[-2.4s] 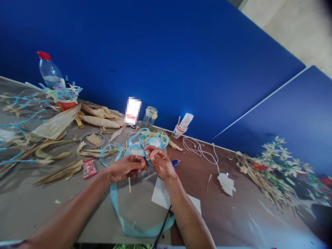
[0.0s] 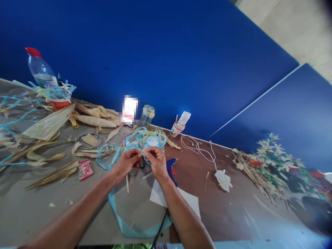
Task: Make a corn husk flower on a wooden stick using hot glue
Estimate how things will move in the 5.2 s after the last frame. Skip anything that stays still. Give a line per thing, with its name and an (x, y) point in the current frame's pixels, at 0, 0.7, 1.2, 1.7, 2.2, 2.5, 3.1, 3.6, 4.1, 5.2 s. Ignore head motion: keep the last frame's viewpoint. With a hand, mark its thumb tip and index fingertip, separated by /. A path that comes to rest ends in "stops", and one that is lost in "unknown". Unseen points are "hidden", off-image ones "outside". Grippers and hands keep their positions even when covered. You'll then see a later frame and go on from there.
left hand: (145, 155)/(141, 156) (146, 157)/(142, 157) (146, 156)/(145, 157) (144, 154)/(142, 156) (141, 154)/(142, 157) (141, 155)/(142, 158) (142, 155)/(143, 157) (144, 154)/(141, 155) (144, 154)/(143, 149) (145, 156)/(144, 155)

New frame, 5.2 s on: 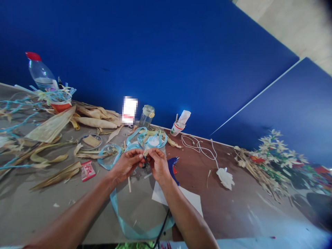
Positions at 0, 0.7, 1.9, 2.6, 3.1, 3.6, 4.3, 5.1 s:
small corn husk flower: (145, 153) (145, 153) (145, 151) (145, 151) (144, 150) (144, 150) (142, 150) (137, 148)
left hand: (145, 156)/(145, 154) (146, 157)/(145, 155) (145, 156)/(143, 157) (145, 156)/(142, 156) (144, 154)/(141, 155) (143, 154)/(140, 156) (140, 152)/(136, 151) (138, 150)/(130, 149)
right hand: (149, 150)/(149, 154) (149, 150)/(148, 154) (145, 154)/(148, 156) (144, 155)/(145, 157) (143, 154)/(145, 158) (144, 154)/(145, 156) (147, 152)/(147, 155) (170, 179)/(174, 169)

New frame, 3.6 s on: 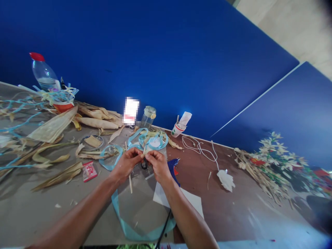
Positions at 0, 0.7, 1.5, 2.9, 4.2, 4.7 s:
small corn husk flower: (145, 151) (144, 151) (138, 149) stops
blue hot glue gun: (172, 168) (172, 168) (171, 171) (154, 159) (148, 166) (149, 167)
left hand: (145, 155)/(141, 157) (142, 153)/(138, 152) (140, 152)/(132, 150) (136, 150)/(130, 149) stops
right hand: (145, 155)/(147, 157) (148, 154)/(149, 157) (171, 180)/(175, 170) (154, 168)/(151, 166) (146, 173)/(148, 169) (145, 175)/(150, 169)

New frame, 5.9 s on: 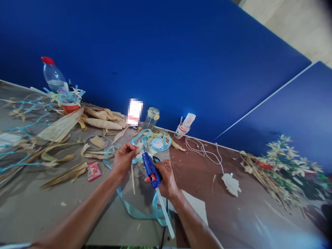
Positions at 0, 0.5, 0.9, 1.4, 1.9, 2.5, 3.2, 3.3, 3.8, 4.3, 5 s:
small corn husk flower: (141, 147) (141, 147) (141, 148) (144, 150) (146, 151) (147, 152) stops
blue hot glue gun: (150, 169) (151, 170) (168, 164) (179, 175) stops
left hand: (140, 150)/(134, 149) (140, 150)/(134, 149) (141, 149)/(134, 150) (144, 152)/(137, 152) (146, 154)/(140, 154) (144, 156)/(144, 157) (144, 156)/(144, 154) (146, 156)/(144, 152) (152, 157)/(150, 161) stops
right hand: (146, 177)/(151, 170) (148, 178)/(152, 170) (169, 173)/(170, 165) (184, 171)/(182, 167) (147, 153)/(146, 154) (148, 155)/(148, 156) (149, 155)/(149, 156) (149, 155)/(150, 155) (151, 156)/(153, 157) (151, 157)/(151, 156) (149, 155)/(150, 157)

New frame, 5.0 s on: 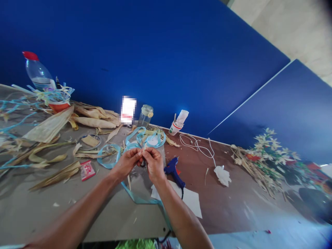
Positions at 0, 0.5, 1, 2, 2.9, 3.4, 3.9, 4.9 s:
left hand: (144, 153)/(143, 158) (144, 152)/(143, 150) (142, 151)/(140, 152) (146, 155)/(142, 154) (143, 156)/(143, 155) (142, 155)/(142, 154) (144, 158)/(144, 157) (142, 154)/(141, 153)
right hand: (143, 152)/(145, 153) (145, 153)/(144, 155) (146, 152)/(146, 150) (152, 146)/(152, 151) (146, 153)/(148, 155) (152, 147)/(150, 147) (146, 151)/(147, 153) (149, 148)/(147, 152)

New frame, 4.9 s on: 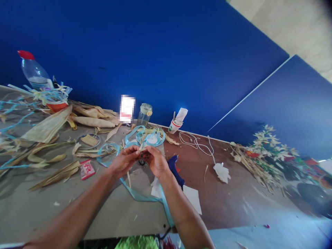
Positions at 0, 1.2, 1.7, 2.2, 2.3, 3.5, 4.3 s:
right hand: (148, 146)/(146, 150) (144, 152)/(146, 154) (149, 147)/(147, 152) (144, 150)/(145, 153) (145, 150)/(146, 153) (147, 150)/(148, 152) (148, 149)/(147, 152)

